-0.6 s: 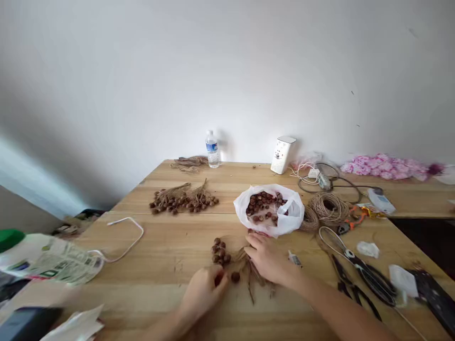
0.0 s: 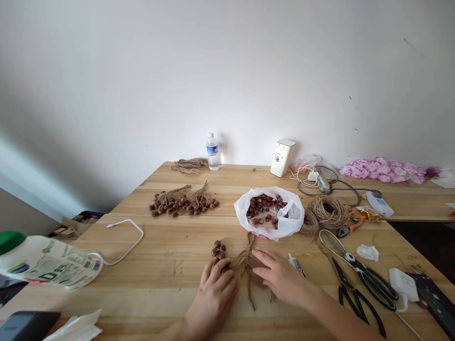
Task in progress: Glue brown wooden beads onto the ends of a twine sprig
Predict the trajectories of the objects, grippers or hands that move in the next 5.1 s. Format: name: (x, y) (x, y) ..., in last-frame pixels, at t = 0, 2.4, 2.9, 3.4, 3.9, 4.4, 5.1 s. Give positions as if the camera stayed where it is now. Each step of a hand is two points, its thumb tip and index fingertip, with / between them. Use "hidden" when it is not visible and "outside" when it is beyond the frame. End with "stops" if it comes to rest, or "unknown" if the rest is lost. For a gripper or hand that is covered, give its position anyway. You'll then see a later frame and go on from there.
brown wooden bead: hidden hidden hidden hidden (263, 288) (277, 261) (277, 261)
right hand: (268, 280)/(255, 273) (263, 212)/(264, 210) (246, 219)/(247, 215) (248, 268)/(249, 270) (268, 292)/(256, 295) (281, 266)/(270, 257) (291, 265)/(294, 265)

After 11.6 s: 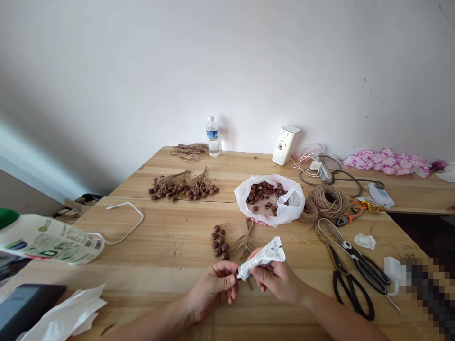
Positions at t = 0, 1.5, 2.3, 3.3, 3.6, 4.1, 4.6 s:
white glue tube: (262, 259) (260, 253) (263, 249) (260, 254) (259, 254) (259, 254) (261, 251)
right hand: (252, 269)/(249, 265) (252, 257)/(257, 273) (255, 254)/(261, 270) (252, 262)/(255, 272) (250, 260)/(255, 272) (250, 260)/(255, 273) (252, 257)/(257, 269)

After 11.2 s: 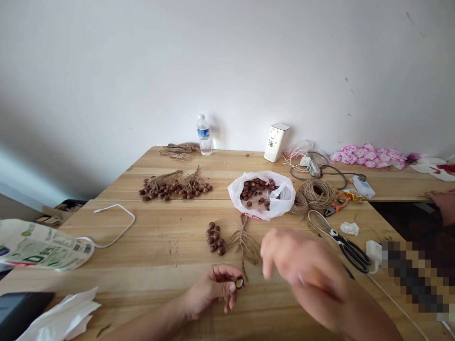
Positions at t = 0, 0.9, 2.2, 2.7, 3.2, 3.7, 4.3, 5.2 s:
twine sprig with brown beads: (234, 240) (234, 240) (226, 241) (230, 239) (235, 234) (234, 234) (236, 228) (240, 229)
brown wooden bead: (240, 282) (236, 272) (238, 286) (238, 287) (238, 288) (238, 288) (233, 276) (224, 246)
left hand: (237, 286)/(241, 278) (234, 274)/(237, 268) (237, 289)/(243, 282) (237, 289)/(243, 283) (238, 290)/(243, 285) (237, 290)/(243, 285) (231, 278)/(237, 272) (223, 248)/(224, 244)
right hand: (275, 271)/(275, 278) (257, 243)/(249, 232) (232, 259)/(220, 237) (225, 240)/(224, 218) (239, 227)/(243, 216) (236, 235)/(230, 233) (249, 249)/(243, 253) (263, 248)/(261, 254)

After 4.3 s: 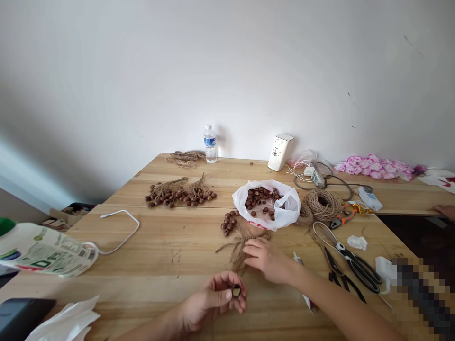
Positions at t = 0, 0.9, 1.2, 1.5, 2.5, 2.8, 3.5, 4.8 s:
brown wooden bead: (236, 291) (227, 257) stops
left hand: (234, 293)/(240, 286) (226, 259)/(228, 256) stops
right hand: (252, 261)/(246, 265) (267, 260)/(265, 267) (263, 263)/(262, 271) (247, 266)/(250, 263) (253, 272)/(254, 266) (247, 259)/(251, 264) (254, 259)/(246, 255) (252, 262)/(251, 267)

